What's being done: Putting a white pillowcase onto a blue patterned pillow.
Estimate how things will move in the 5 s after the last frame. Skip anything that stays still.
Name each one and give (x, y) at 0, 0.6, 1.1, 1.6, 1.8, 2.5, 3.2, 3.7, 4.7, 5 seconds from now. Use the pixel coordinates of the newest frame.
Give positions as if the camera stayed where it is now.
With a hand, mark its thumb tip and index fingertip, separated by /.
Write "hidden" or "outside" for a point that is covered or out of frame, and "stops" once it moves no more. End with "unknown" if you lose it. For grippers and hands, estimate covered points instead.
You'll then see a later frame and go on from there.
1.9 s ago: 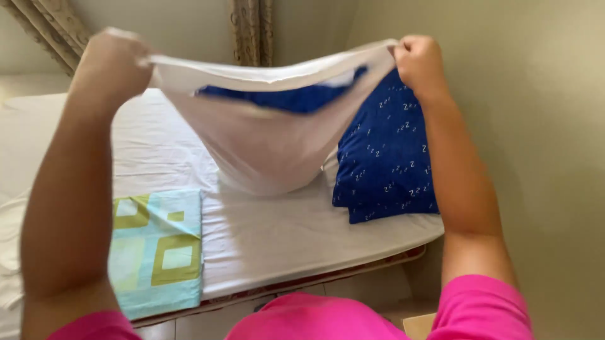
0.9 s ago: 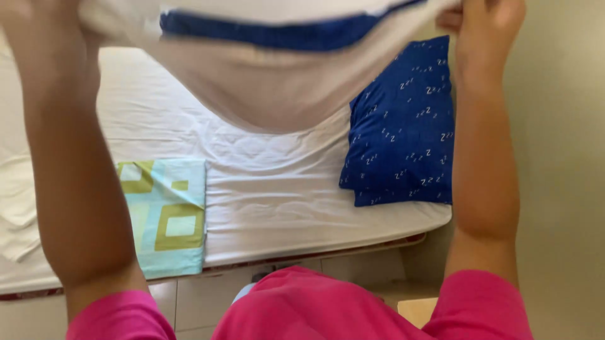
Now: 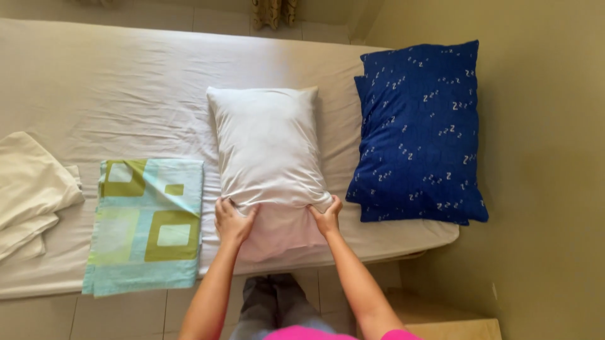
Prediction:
pillow in white pillowcase: (269, 165) (277, 184) (278, 192) (275, 192) (273, 184) (276, 171) (277, 171) (275, 171) (280, 201) (278, 203)
left hand: (257, 209)/(225, 200) (235, 256)/(235, 255) (235, 270)/(230, 274) (229, 224)/(214, 213) (273, 196)/(256, 176) (274, 182)/(259, 163) (264, 164)/(262, 164) (262, 216)/(265, 209) (275, 280)/(282, 270) (273, 279)/(281, 269)
right hand: (308, 209)/(336, 195) (315, 258)/(317, 257) (330, 262)/(333, 261) (338, 216)/(347, 209) (295, 195)/(307, 175) (287, 182)/(295, 164) (290, 158)/(295, 154) (304, 202)/(304, 202) (305, 223)/(296, 213) (300, 197)/(296, 194)

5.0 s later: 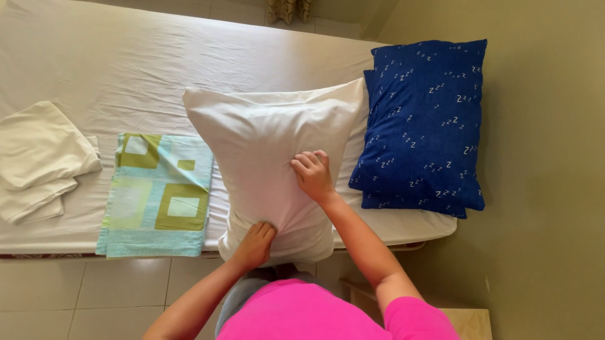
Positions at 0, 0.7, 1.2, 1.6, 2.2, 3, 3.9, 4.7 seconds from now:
pillow in white pillowcase: (276, 172) (275, 175) (288, 181) (281, 178) (279, 167) (275, 155) (284, 165) (289, 157)
left hand: (268, 243)/(275, 234) (268, 230)/(273, 224) (269, 180)/(268, 176) (265, 183)/(255, 173) (225, 152)/(228, 148) (254, 174)/(255, 161) (269, 182)/(273, 171) (246, 159)/(249, 153)
right hand: (297, 165)/(293, 161) (295, 161)/(293, 159) (299, 186)/(300, 179) (315, 170)/(318, 168) (318, 182)/(316, 177) (323, 156)/(323, 155) (321, 183)/(321, 179) (305, 156)/(307, 139)

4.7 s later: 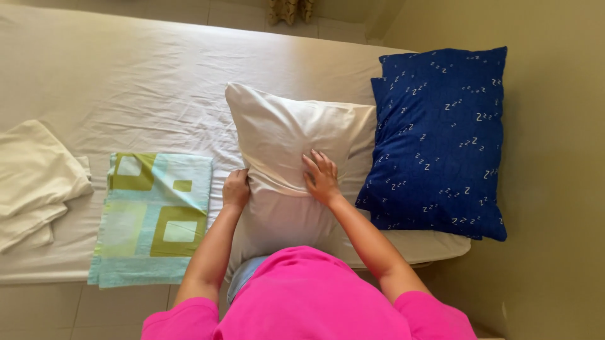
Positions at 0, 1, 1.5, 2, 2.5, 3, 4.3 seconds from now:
pillow in white pillowcase: (288, 175) (282, 178) (286, 178) (296, 180) (302, 193) (226, 161) (243, 199)
left hand: (244, 178)/(247, 172) (240, 157)/(233, 151) (245, 150)/(253, 146) (267, 159)/(271, 152) (272, 201)/(260, 174) (255, 176)/(235, 185) (284, 179)/(284, 175)
right hand: (305, 175)/(306, 158) (295, 203)/(295, 202) (370, 145)/(375, 138) (270, 137)/(281, 102) (286, 148)/(301, 147) (371, 131)/(381, 116) (305, 194)/(310, 192)

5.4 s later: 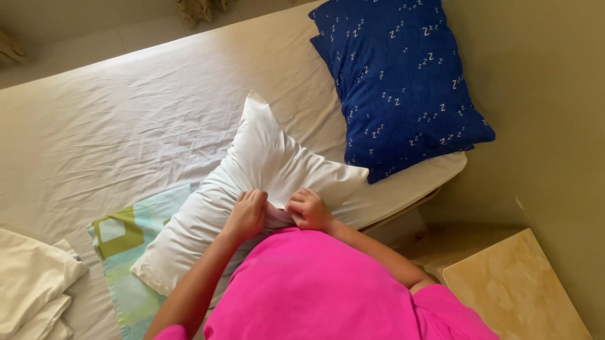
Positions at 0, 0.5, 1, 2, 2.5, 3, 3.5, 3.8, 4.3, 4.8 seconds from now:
pillow in white pillowcase: (244, 203) (244, 206) (238, 196) (238, 200) (238, 197) (244, 196) (241, 189) stops
left hand: (264, 203)/(265, 199) (252, 171)/(256, 158) (253, 166)/(256, 164) (219, 183)/(219, 182) (244, 195)/(246, 179) (251, 181)/(259, 174) (287, 222)/(297, 200) (296, 207)/(307, 194) (298, 196)/(307, 188) (295, 219)/(302, 205)
right hand: (289, 209)/(290, 207) (286, 214)/(287, 212) (281, 180)/(281, 170) (288, 166)/(291, 166) (263, 197)/(265, 194) (306, 192)/(318, 181) (300, 196)/(306, 196) (311, 192)/(316, 190) (306, 199)/(309, 198) (313, 194)/(315, 193)

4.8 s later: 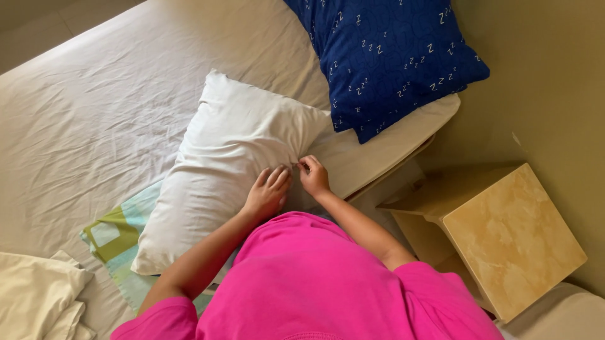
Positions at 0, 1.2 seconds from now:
left hand: (284, 192)/(290, 176) (269, 173)/(264, 174)
right hand: (298, 163)/(301, 162) (270, 183)/(273, 175)

